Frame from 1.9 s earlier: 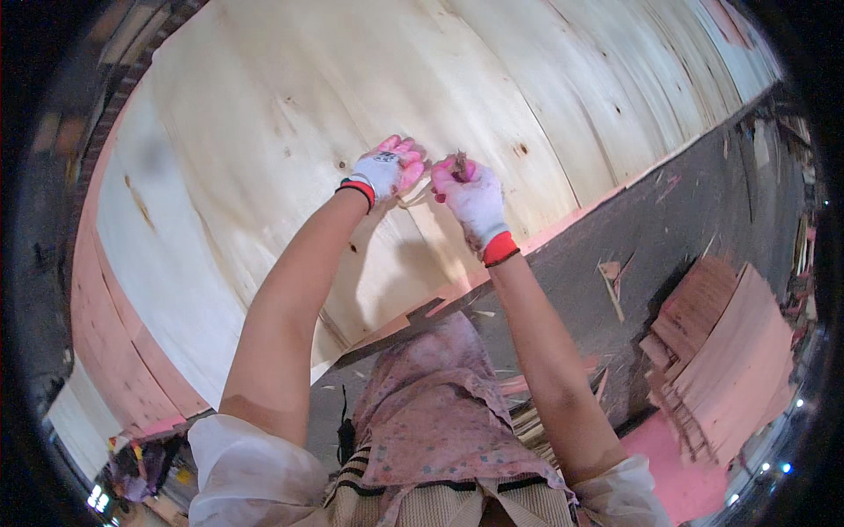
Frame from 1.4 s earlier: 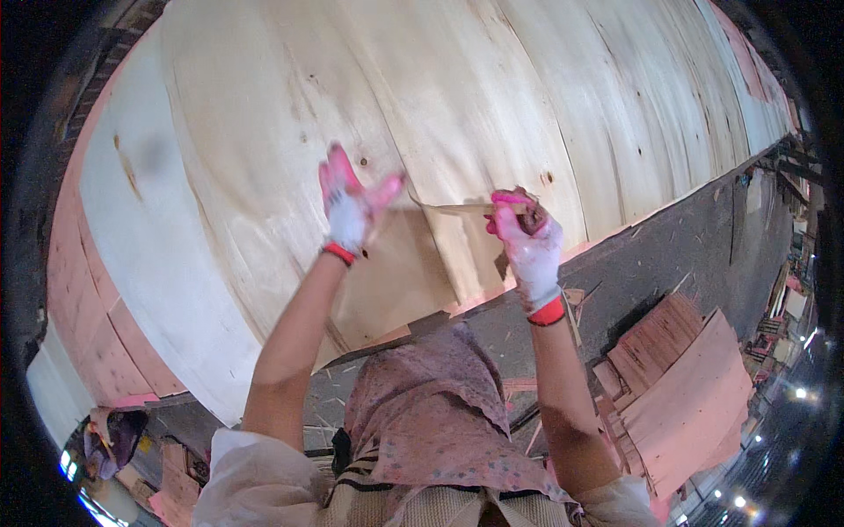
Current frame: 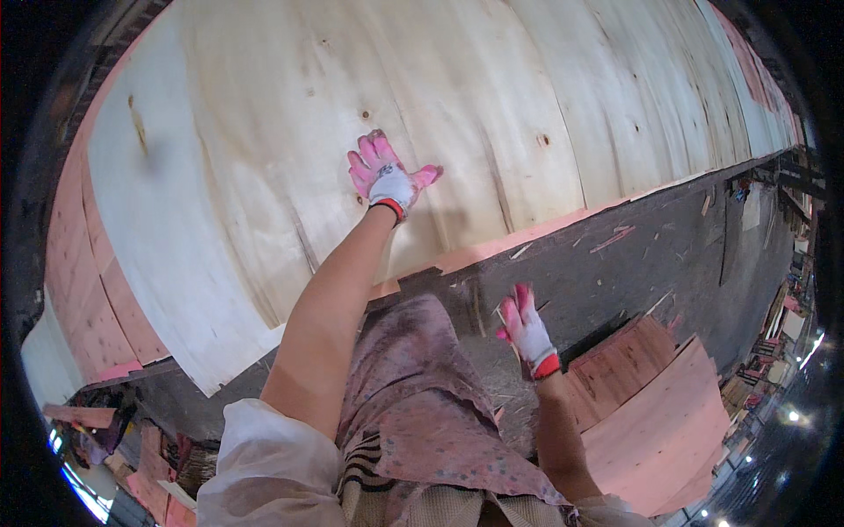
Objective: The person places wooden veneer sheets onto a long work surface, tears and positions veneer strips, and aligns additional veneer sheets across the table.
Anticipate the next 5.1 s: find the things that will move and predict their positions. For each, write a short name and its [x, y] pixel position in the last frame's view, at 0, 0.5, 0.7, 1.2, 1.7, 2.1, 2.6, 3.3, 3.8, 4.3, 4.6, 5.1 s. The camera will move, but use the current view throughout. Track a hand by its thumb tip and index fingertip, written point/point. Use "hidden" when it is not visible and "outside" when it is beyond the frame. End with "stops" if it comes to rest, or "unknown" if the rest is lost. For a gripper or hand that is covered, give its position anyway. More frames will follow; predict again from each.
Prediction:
flat metal veneer knife: hidden [419, 163] [404, 138] [423, 176] [470, 227] [422, 151] [406, 141] [458, 224] [475, 201] [432, 222] [405, 236] [396, 208]
long pale veneer strip: hidden hidden hidden hidden hidden hidden hidden hidden [447, 194] [386, 139] [372, 147] [386, 149]
left hand: [434, 171]/[372, 132] [372, 135]/[384, 93] [380, 144]/[402, 109] [377, 141]/[400, 104] [366, 133]/[387, 105] [363, 142]/[391, 116] [374, 121]/[394, 104] [376, 138]/[400, 106] [376, 133]/[399, 104] [381, 134]/[396, 107] [376, 130]/[394, 102] [389, 149]/[400, 107]
right hand: [510, 304]/[519, 288] [419, 168]/[428, 179] [402, 140]/[422, 149] [419, 179]/[437, 193] [466, 234]/[474, 243] [421, 158]/[435, 173] [404, 145]/[424, 164] [443, 239]/[459, 233] [480, 214]/[490, 206] [420, 141]/[398, 159] [401, 174]/[384, 190] [384, 160]/[376, 191]

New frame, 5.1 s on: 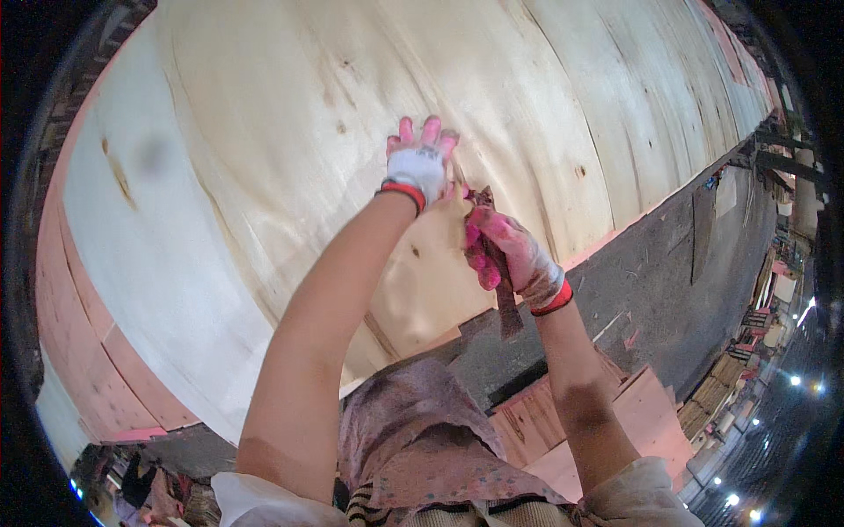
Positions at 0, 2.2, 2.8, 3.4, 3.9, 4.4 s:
flat metal veneer knife: [498, 263] [498, 240] [497, 222] [383, 435] [329, 440] [245, 450]
long pale veneer strip: [458, 191] [88, 198] hidden hidden hidden hidden
white veneer sheet with brown streak: [152, 257] [152, 257] [152, 257] [161, 378] [146, 324] [124, 337]
left hand: [444, 185]/[454, 139] [76, 239]/[76, 232] outside [238, 439]/[241, 430] [207, 491]/[202, 478] [155, 430]/[148, 419]
right hand: [484, 213]/[469, 243] [496, 186]/[489, 203] [464, 192]/[479, 189] [373, 426]/[374, 422] [327, 433]/[315, 413] [231, 435]/[235, 426]

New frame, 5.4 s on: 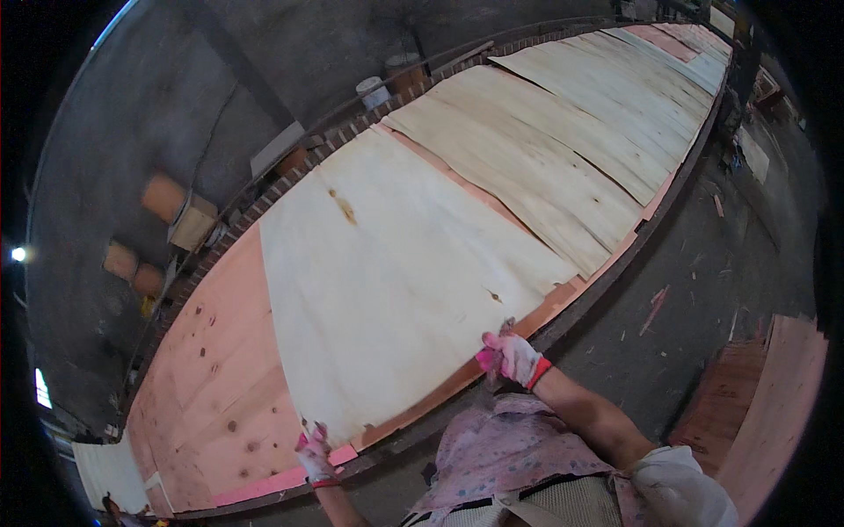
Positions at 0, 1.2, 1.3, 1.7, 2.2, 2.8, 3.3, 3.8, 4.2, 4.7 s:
flat metal veneer knife: [498, 353] [485, 381] [486, 380] [483, 379] [481, 372] [479, 377] [500, 374] [518, 360] [578, 304] [608, 258]
white veneer sheet with brown streak: [389, 277] [407, 282] [410, 280] [411, 273] [411, 268] [389, 274] [418, 271] [417, 266] [447, 237] [447, 237]
cream veneer sheet with split: [514, 158] [514, 158] [514, 158] [514, 158] [514, 158] [514, 158] [514, 158] [514, 158] [514, 158] [571, 159]
left hand: [315, 431]/[310, 424] [342, 418]/[342, 422] [340, 418]/[341, 422] [338, 416]/[339, 415] [337, 415]/[339, 419] [330, 434]/[335, 438] [363, 416]/[355, 426] [366, 422]/[344, 407] [470, 337]/[448, 318] [521, 208]/[514, 177]
right hand: [489, 337]/[486, 339] [496, 340]/[493, 349] [494, 339]/[492, 348] [496, 337]/[493, 347] [494, 340]/[488, 351] [485, 347]/[480, 358] [506, 347]/[508, 355] [533, 330]/[524, 333] [591, 277]/[587, 283] [604, 230]/[599, 238]

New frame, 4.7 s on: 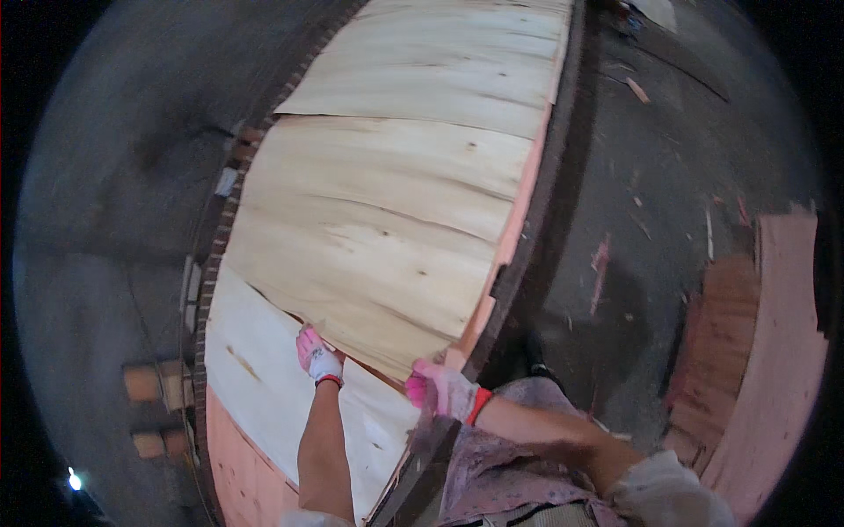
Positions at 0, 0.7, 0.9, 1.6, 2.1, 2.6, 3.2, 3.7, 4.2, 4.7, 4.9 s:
flat metal veneer knife: [429, 402] [486, 357] [542, 322] [593, 115] outside [583, 259] [532, 294] [544, 293] [540, 242] [541, 254] [535, 274]
cream veneer sheet with split: [369, 237] [349, 200] [376, 147] outside [341, 152] [346, 228] [372, 249] [363, 266] [361, 285] [373, 267] [399, 243]
left hand: [338, 347]/[311, 325] [262, 265]/[260, 259] [169, 175]/[187, 182] unknown
right hand: [417, 362]/[414, 375] [490, 309]/[461, 329] [584, 266]/[551, 272] [606, 56]/[587, 45] unknown

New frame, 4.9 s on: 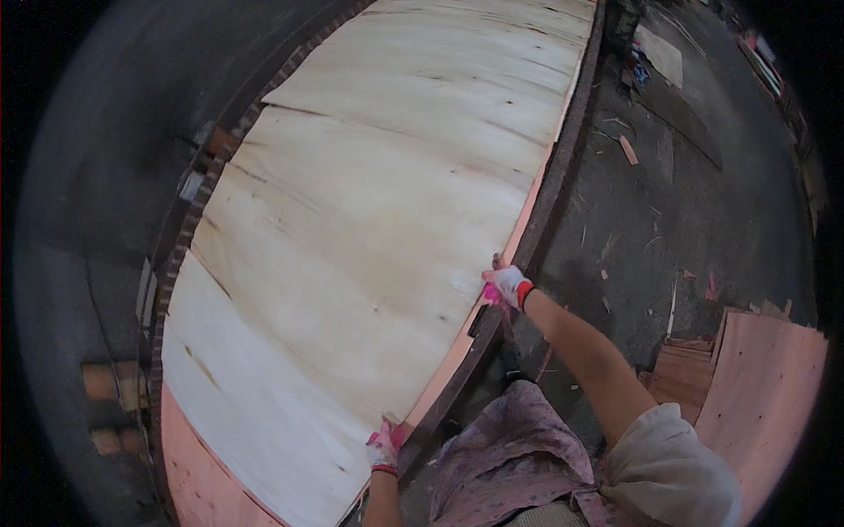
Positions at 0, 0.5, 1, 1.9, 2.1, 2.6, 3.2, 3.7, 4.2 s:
flat metal veneer knife: [502, 303] [575, 316] [592, 441] [385, 407] [384, 405] [381, 399] [384, 412] [436, 466] [560, 503]
cream veneer sheet with split: [363, 250] [366, 263] [338, 288] [368, 222] stops
left hand: [383, 423]/[387, 426] [399, 410]/[392, 426] [393, 407]/[393, 423] [362, 400]/[364, 382] [362, 399]/[364, 381] [359, 395]/[362, 380] [362, 396]/[364, 380] [358, 406]/[354, 380] [398, 438]/[408, 426]
right hand: [484, 275]/[487, 279] [553, 284]/[552, 290] [576, 425]/[577, 428] [386, 416]/[404, 418] [385, 411]/[402, 413] [384, 407]/[400, 408] [390, 423]/[390, 407] [420, 469]/[418, 457] [539, 499]/[550, 486]

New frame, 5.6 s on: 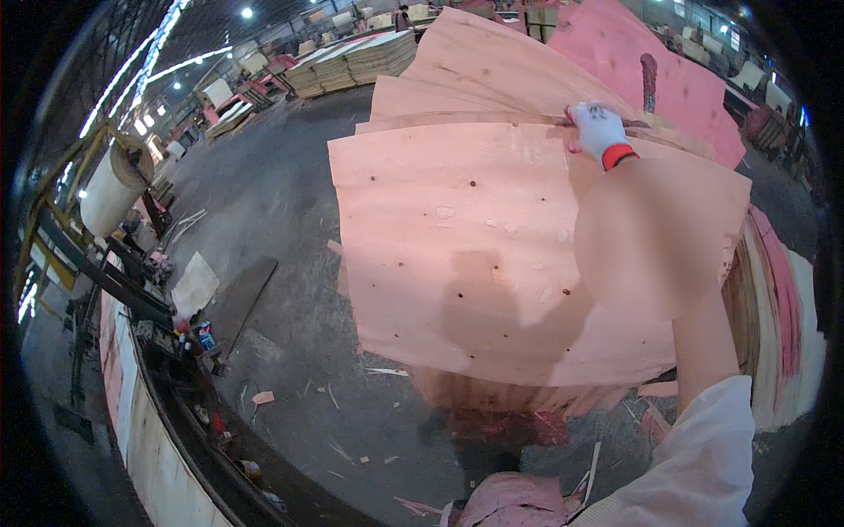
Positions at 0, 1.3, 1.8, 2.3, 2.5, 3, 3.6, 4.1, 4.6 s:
flat metal veneer knife: [609, 124] hidden hidden hidden hidden [119, 394] [151, 409] [133, 408] [114, 386]
pink veneer sheet with knots: [521, 250] [106, 478] [104, 450] [131, 386] [108, 361] [117, 447] [137, 456] [113, 426] [100, 405]
left hand: outside [327, 316]/[347, 311] [287, 369]/[299, 377] [157, 325]/[160, 328] [104, 337]/[106, 338] [106, 463]/[107, 465] [171, 484]/[174, 482] [175, 471]/[175, 467] [167, 441]/[171, 438]
right hand: [578, 146]/[573, 118] [624, 371]/[617, 349] unknown

